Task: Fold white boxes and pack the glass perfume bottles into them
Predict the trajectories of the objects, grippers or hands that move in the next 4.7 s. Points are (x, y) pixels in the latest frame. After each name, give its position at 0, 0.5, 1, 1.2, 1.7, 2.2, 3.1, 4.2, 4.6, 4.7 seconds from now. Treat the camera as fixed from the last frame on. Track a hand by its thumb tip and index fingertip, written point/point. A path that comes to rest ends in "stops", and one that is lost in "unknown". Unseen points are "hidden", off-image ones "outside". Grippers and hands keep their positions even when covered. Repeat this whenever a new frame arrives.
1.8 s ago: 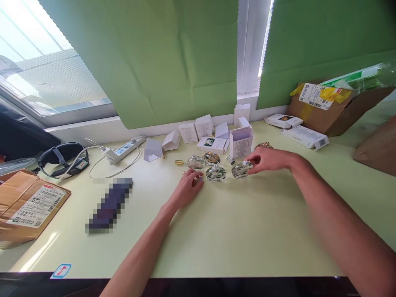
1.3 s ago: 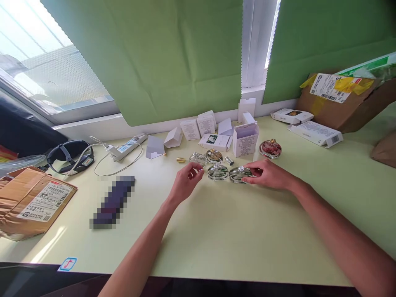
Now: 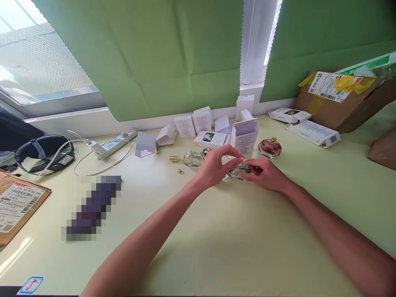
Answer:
round clear glass perfume bottle: (239, 171) (239, 170) (239, 170) (239, 169) (237, 170) (239, 168) (247, 161) (247, 161) (251, 164) (250, 165)
round clear glass perfume bottle: (215, 173) (215, 173) (215, 173) (215, 173) (215, 173) (215, 172) (209, 170) (207, 171) (202, 171) (202, 171)
left hand: (242, 159)/(241, 160) (240, 160)/(244, 162) (241, 160)/(242, 160) (240, 160)/(242, 161) (230, 162)/(233, 149) (216, 175)/(215, 170) (208, 172)/(207, 166) (213, 166)/(218, 153) (233, 173)/(243, 151) (234, 175)/(242, 151)
right hand: (240, 175)/(240, 171) (239, 175)/(239, 169) (239, 172)/(238, 151) (239, 173)/(240, 149) (241, 174)/(236, 157) (242, 171)/(237, 156) (250, 161)/(247, 147) (249, 161)/(249, 143) (251, 167)/(248, 149) (252, 168)/(247, 150)

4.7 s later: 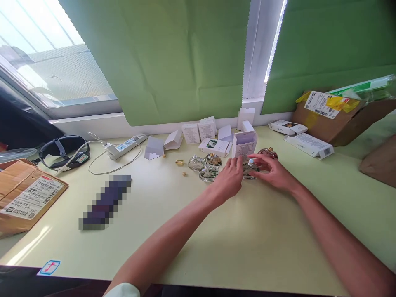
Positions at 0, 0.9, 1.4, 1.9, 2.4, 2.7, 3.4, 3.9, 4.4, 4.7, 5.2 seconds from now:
round clear glass perfume bottle: (249, 171) (249, 171) (245, 173) (243, 174) (243, 175) (242, 173) (254, 163) (271, 150) (247, 152) (238, 157) (238, 159)
silver cylindrical bottle cap: hidden hidden (239, 155) (242, 159) (243, 164) (243, 163) (264, 151) (295, 135) (264, 136) (253, 144) (253, 147)
white perfume box with printed text: (244, 146) (244, 146) (244, 146) (244, 146) (244, 146) (244, 146) (243, 144) (244, 154) (235, 176) (230, 177) (231, 177)
left hand: (235, 179)/(243, 158) (223, 181)/(238, 170) (238, 157)/(246, 149) (245, 162)/(249, 155) (247, 158)/(248, 158) (246, 159)/(248, 157) (237, 150)/(239, 139) (236, 152)/(237, 154) (228, 174)/(230, 170) (228, 169)/(225, 174) (224, 170)/(224, 169)
right hand: (250, 173)/(247, 157) (248, 177)/(243, 162) (243, 177)/(240, 164) (240, 179)/(238, 164) (240, 179)/(238, 164) (239, 179)/(238, 162) (253, 168)/(250, 155) (269, 150)/(273, 143) (247, 162)/(248, 144) (240, 166)/(240, 150) (239, 166)/(244, 152)

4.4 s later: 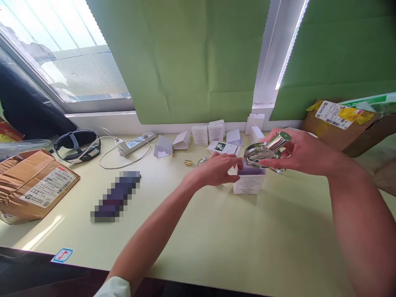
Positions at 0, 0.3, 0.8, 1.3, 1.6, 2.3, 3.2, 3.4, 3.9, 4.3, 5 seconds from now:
round clear glass perfume bottle: (261, 156) (252, 160) (252, 162) (246, 165) (246, 165) (247, 166) (245, 169) (244, 170) (245, 173) (246, 174) (249, 175)
silver cylindrical bottle cap: (279, 141) (267, 149) (267, 151) (258, 155) (256, 155) (251, 156) hidden hidden hidden (248, 171) (249, 172)
left hand: (239, 177)/(241, 173) (241, 171)/(236, 176) (236, 172)/(235, 171) (237, 173)/(235, 172) (237, 173)/(234, 172) (244, 173)/(243, 168) (246, 174)/(239, 172) (246, 176)/(241, 173) (246, 176)/(241, 175) (243, 171)/(244, 165) (246, 173)/(250, 165)
right hand: (261, 165)/(261, 148) (253, 169)/(253, 154) (254, 169)/(257, 156) (249, 170)/(252, 163) (248, 170)/(252, 164) (247, 171)/(257, 166) (243, 163)/(243, 165) (244, 166)/(249, 168) (245, 172)/(248, 178) (262, 157)/(256, 153) (259, 175)/(252, 170)

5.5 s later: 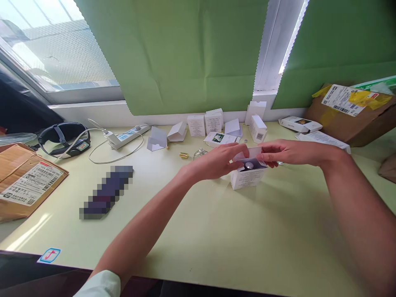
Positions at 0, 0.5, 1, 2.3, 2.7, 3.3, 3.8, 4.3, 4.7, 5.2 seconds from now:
left hand: (243, 164)/(248, 162) (248, 156)/(253, 153) (244, 160)/(250, 158) (240, 170)/(249, 162) (246, 171)/(249, 162) (244, 169)/(250, 162) (244, 169)/(250, 163) (246, 165)/(247, 162) (246, 167)/(246, 166) (246, 169)/(245, 166)
right hand: (259, 162)/(262, 167) (260, 172)/(264, 171) (261, 161)/(263, 170) (260, 167)/(246, 160) (261, 169)/(245, 159) (262, 170)/(248, 160) (259, 169)/(247, 160) (260, 169)/(247, 162) (258, 164)/(247, 162) (258, 166)/(246, 160)

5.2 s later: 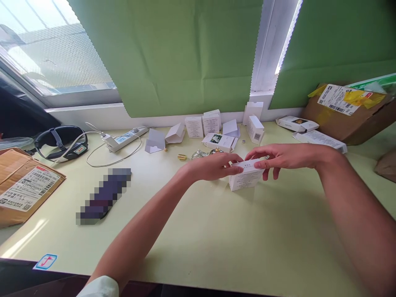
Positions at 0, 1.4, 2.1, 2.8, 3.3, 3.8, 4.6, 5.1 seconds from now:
white perfume box with printed text: (245, 176) (247, 172) (254, 170) (192, 105) (183, 133) stops
white box with dark flower picture: (220, 141) (220, 141) (220, 141) (220, 141) (220, 141) (222, 140) (232, 114) (240, 159)
left hand: (244, 170)/(243, 167) (247, 166)/(243, 165) (253, 176)/(252, 163) (190, 108)/(191, 97) (182, 129)/(184, 124) (212, 143)/(222, 132) (223, 134)/(228, 106) (224, 177)/(240, 149)
right hand: (255, 166)/(244, 161) (254, 167)/(246, 164) (273, 151)/(262, 147) (292, 134)/(287, 132) (290, 129)/(285, 129) (295, 125)/(288, 124) (298, 107)/(280, 101) (263, 153)/(239, 137)

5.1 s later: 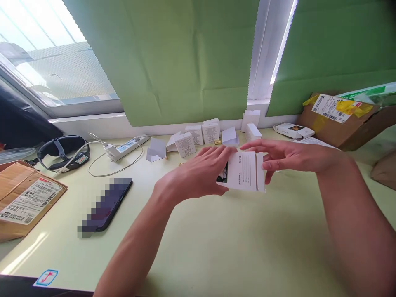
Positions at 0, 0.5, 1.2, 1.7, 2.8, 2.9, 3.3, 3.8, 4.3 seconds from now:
right hand: (262, 165)/(239, 149) (262, 171)/(236, 150) (260, 172)/(235, 147) (260, 170)/(236, 145) (264, 170)/(238, 150) (264, 170)/(237, 150) (262, 171)/(237, 150) (261, 170)/(237, 143) (264, 185)/(237, 137)

